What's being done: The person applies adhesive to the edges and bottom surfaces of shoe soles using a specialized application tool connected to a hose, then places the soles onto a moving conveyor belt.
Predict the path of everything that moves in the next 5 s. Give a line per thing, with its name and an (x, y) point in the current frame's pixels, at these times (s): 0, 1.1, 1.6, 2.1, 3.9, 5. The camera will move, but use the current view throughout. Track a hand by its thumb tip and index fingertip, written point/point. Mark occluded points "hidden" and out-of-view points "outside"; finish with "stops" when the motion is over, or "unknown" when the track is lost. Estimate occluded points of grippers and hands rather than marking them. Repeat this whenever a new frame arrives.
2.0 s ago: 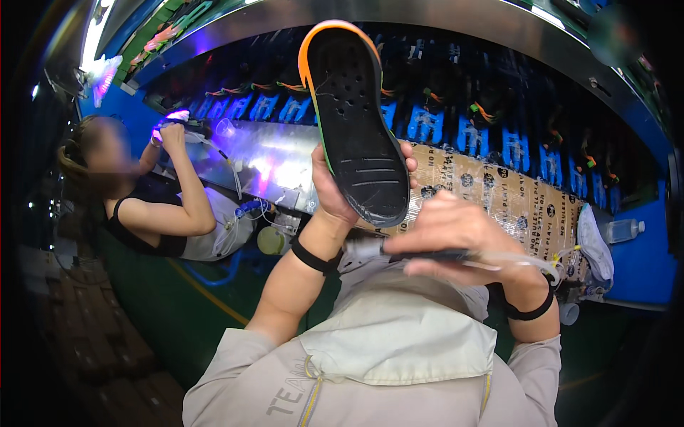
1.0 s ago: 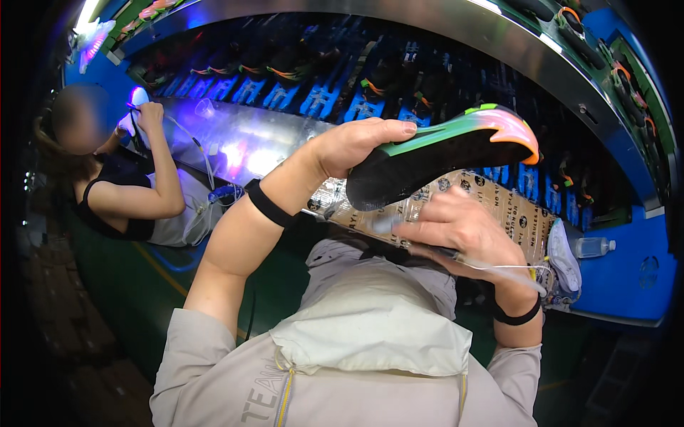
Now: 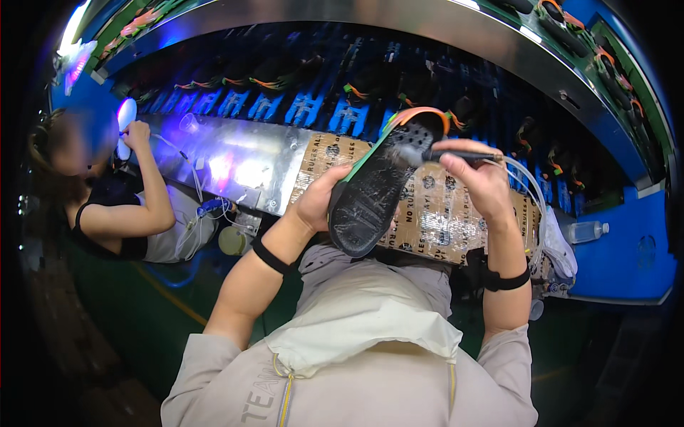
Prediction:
glue brush with hose: (451, 156) (427, 190) (450, 198) (438, 205) (423, 189) (391, 161)
black sole with orange heel: (383, 181) (349, 162) (327, 122) outside hidden hidden
black sole with orange heel: hidden hidden hidden hidden (231, 92) (368, 203)
left hand: (350, 162)/(393, 175) (339, 186)/(347, 153) (268, 107)/(335, 107) outside (235, 103)/(243, 100) (331, 177)/(374, 171)
right hand: (439, 158)/(435, 148) (416, 193)/(412, 187) (447, 199)/(446, 190) (435, 208)/(435, 198) (418, 192)/(421, 181) (378, 162)/(377, 152)

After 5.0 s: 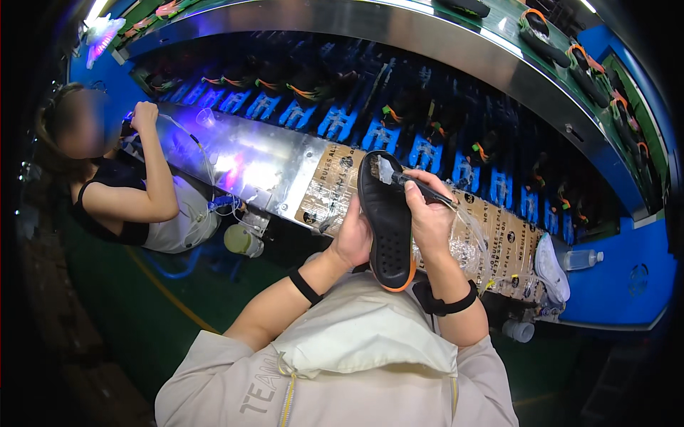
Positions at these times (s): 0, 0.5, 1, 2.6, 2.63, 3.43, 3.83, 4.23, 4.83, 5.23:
glue brush with hose: (417, 185) (418, 236) (420, 188) (421, 245) (428, 234) (446, 214) (429, 206) (420, 172) (418, 178) (412, 164)
black sole with orange heel: (386, 220) (378, 204) (381, 218) (435, 155) (438, 156) (351, 133) (339, 214) (376, 207) (378, 200) (374, 196)
left hand: (353, 191)/(395, 191) (344, 176)/(390, 178) (348, 181)/(394, 182) (407, 87)/(443, 117) (422, 94)/(450, 129) (307, 100)/(361, 106) (312, 201)/(350, 212) (348, 202)/(391, 204) (349, 196)/(390, 190) (336, 192)/(390, 186)
right hand: (405, 184)/(405, 174) (408, 237)/(405, 221) (402, 204)/(402, 185) (413, 245)/(403, 225) (414, 238)/(405, 217) (439, 221)/(435, 205) (423, 206)/(420, 198) (406, 170)/(404, 163) (406, 186)/(409, 173) (393, 179)/(394, 159)

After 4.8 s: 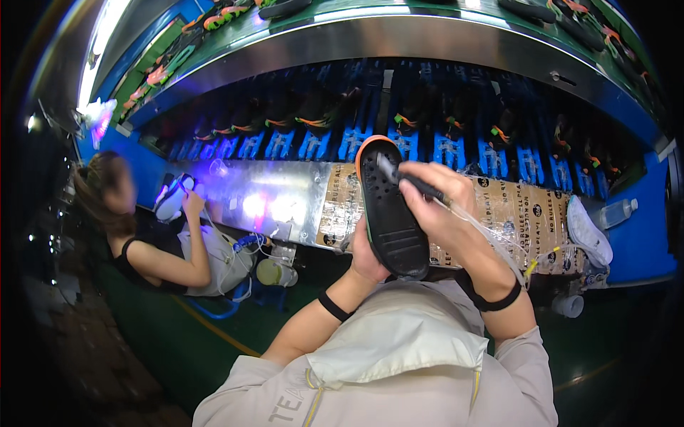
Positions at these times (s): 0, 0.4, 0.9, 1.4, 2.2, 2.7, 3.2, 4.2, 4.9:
glue brush with hose: (413, 181) (403, 169) (388, 217) (386, 246) (399, 270) (413, 253) (415, 242) (429, 250) (448, 211)
black sole with orange heel: (391, 209) (384, 207) (371, 196) (347, 174) (321, 151) (375, 140) (418, 165) (413, 188) (390, 192)
left hand: (362, 211)/(400, 197) (348, 211)/(396, 194) (340, 201)/(388, 183) (318, 194)/(365, 174) (274, 170)/(360, 149) (318, 140)/(386, 143) (377, 145)/(402, 155) (401, 156)/(410, 177) (367, 164)/(388, 177)
right hand: (403, 192)/(403, 178) (389, 188)/(384, 170) (377, 221)/(372, 205) (379, 248)/(368, 232) (399, 280)/(379, 265) (410, 268)/(389, 251) (407, 265)/(384, 248) (422, 257)/(403, 244) (440, 226)/(422, 209)

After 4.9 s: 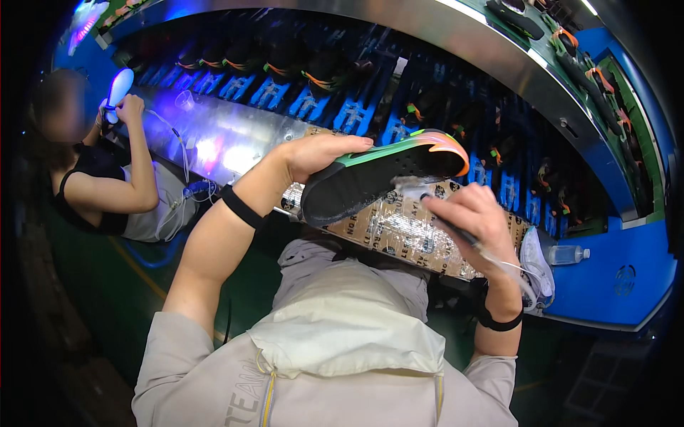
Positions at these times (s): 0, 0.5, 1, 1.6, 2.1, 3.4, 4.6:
glue brush with hose: (447, 218) (439, 178) (406, 219) (433, 186) (418, 205) (413, 202) (412, 198)
black sole with orange heel: (383, 177) (360, 199) (350, 189) (308, 149) outside outside outside
left hand: (368, 141)/(382, 161) (337, 173)/(375, 196) (321, 169)/(361, 182) (268, 131)/(319, 133) outside outside outside
right hand: (433, 229)/(423, 209) (420, 182)/(418, 169) (378, 222)/(374, 202) (429, 195)/(432, 179) (415, 206)/(418, 194) (410, 207)/(414, 194) (410, 201)/(411, 188)

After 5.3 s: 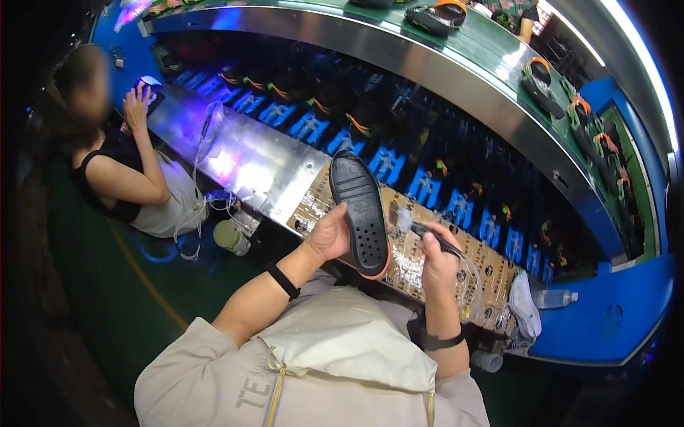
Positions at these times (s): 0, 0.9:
glue brush with hose: (430, 235) (403, 214)
black sole with orange heel: (360, 213) (371, 236)
left hand: (342, 200)/(376, 196) (341, 200)/(387, 211)
right hand: (425, 234)/(424, 223) (392, 213)/(392, 201)

